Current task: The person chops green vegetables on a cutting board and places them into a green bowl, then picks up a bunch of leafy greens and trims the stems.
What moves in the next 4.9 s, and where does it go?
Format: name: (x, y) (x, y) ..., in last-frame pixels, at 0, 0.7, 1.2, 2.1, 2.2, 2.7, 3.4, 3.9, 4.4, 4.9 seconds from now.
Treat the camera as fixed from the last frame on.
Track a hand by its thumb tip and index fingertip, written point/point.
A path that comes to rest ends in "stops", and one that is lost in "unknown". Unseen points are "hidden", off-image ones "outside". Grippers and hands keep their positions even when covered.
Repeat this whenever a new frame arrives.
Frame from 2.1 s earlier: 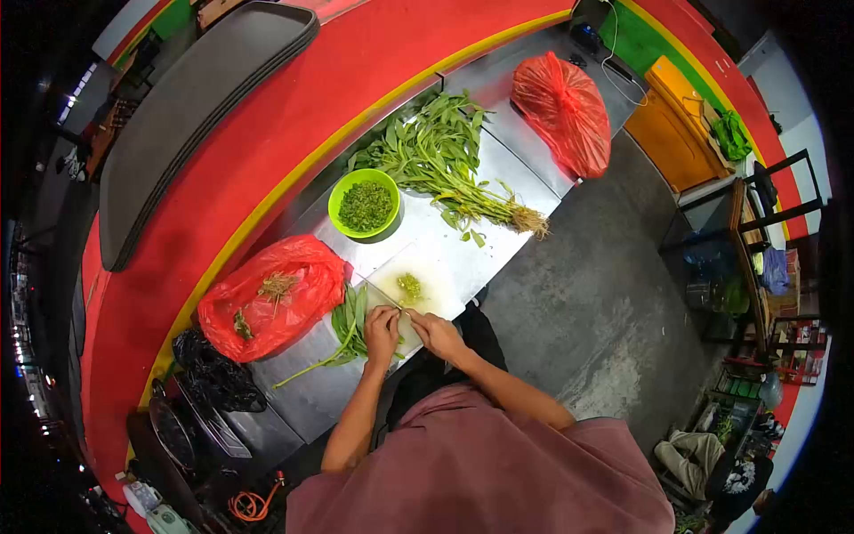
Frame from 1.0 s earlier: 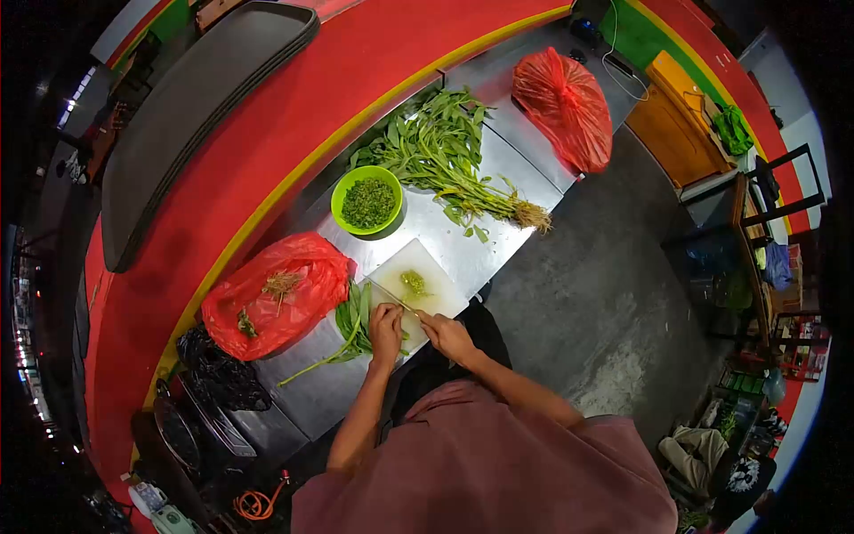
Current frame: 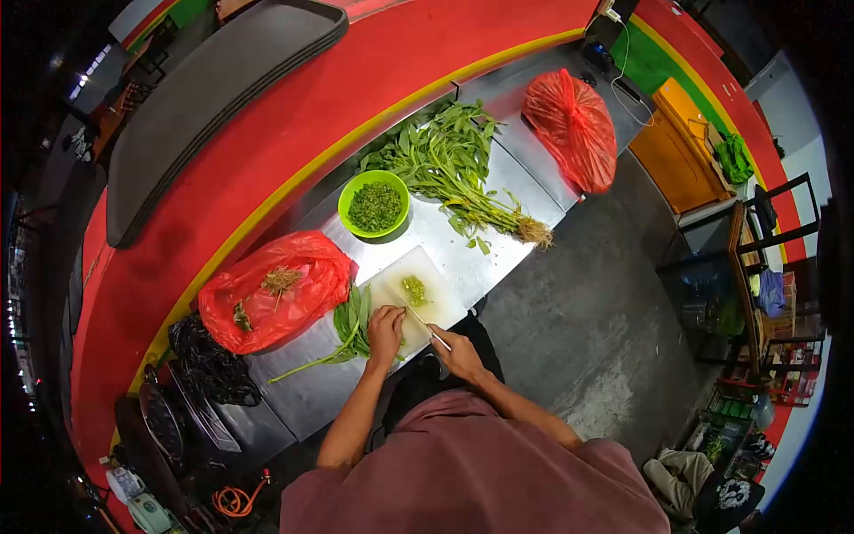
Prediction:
right hand: (432, 338)/(431, 321) (435, 340)/(431, 324) (437, 341)/(432, 324) (428, 333)/(423, 317) (431, 337)/(426, 321) (420, 321)/(414, 304) (442, 352)/(439, 337) (440, 351)/(435, 332) (440, 335)/(438, 319) (433, 340)/(430, 323)

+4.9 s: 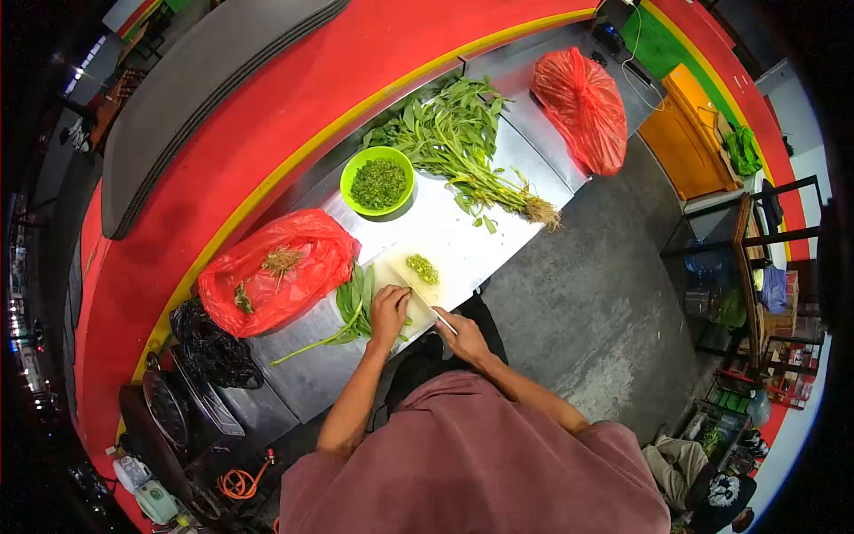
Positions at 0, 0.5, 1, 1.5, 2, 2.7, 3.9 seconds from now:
right hand: (438, 321)/(435, 304) (425, 306)/(421, 290) (427, 310)/(423, 293) (429, 312)/(424, 294) (428, 313)/(423, 297) (422, 308)/(418, 291) (429, 314)/(422, 297)

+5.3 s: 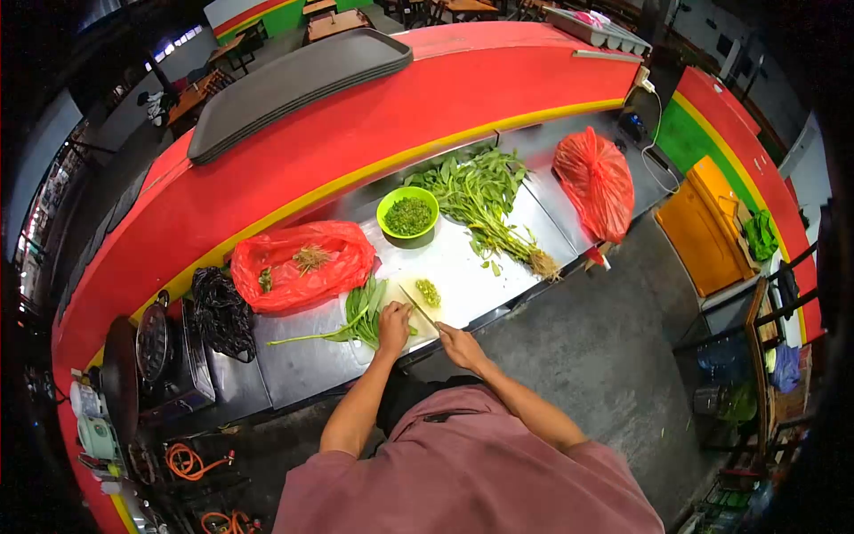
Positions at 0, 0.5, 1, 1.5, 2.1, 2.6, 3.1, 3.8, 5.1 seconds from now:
kitchen knife with broad steel blade: (422, 311) (411, 311) (425, 319) (406, 306) (419, 315) (428, 309) (428, 330) (428, 323) (417, 313)
right hand: (440, 330)/(439, 321) (433, 334)/(429, 318) (444, 338)/(441, 329) (424, 328)/(422, 313) (437, 333)/(437, 325) (442, 328)/(442, 321) (447, 351)/(448, 342) (447, 346)/(445, 338) (433, 332)/(432, 322)

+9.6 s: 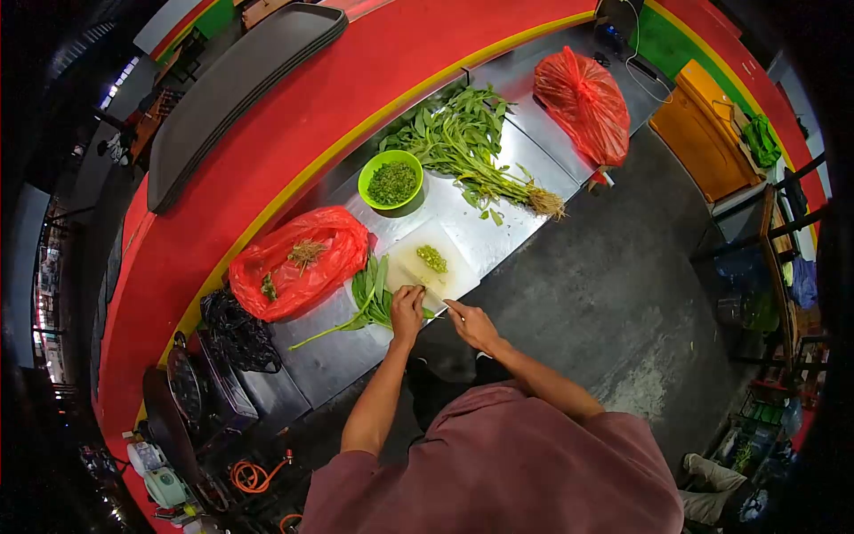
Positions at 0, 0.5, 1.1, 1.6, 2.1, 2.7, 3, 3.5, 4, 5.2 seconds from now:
kitchen knife with broad steel blade: (427, 290) (415, 280) (416, 282) (413, 280) (428, 285) (418, 283) (416, 280) (414, 279) (417, 283) (435, 283)
right hand: (450, 307)/(446, 299) (437, 292)/(435, 287) (441, 298)/(439, 291) (436, 296)/(433, 288) (451, 301)/(448, 296) (443, 301)/(440, 291) (437, 295)/(434, 288) (431, 292)/(430, 284) (440, 300)/(438, 289) (453, 301)/(451, 290)

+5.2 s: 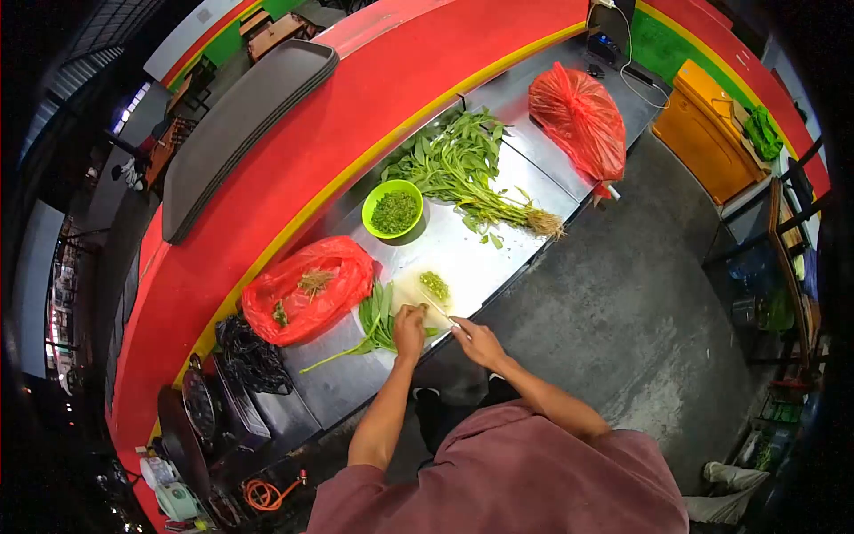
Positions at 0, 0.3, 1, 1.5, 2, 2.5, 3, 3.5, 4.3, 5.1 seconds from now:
kitchen knife with broad steel blade: (436, 308) (437, 312) (436, 315) (441, 326) (433, 311) (437, 317) (440, 322) (433, 314) (440, 323) (434, 316)
right hand: (454, 325)/(452, 314) (460, 335)/(459, 324) (456, 339)/(457, 328) (461, 350)/(462, 342) (454, 338)/(452, 326) (456, 341)/(457, 332) (462, 350)/(461, 337) (452, 333)/(452, 322) (461, 342)/(462, 336) (452, 336)/(454, 328)

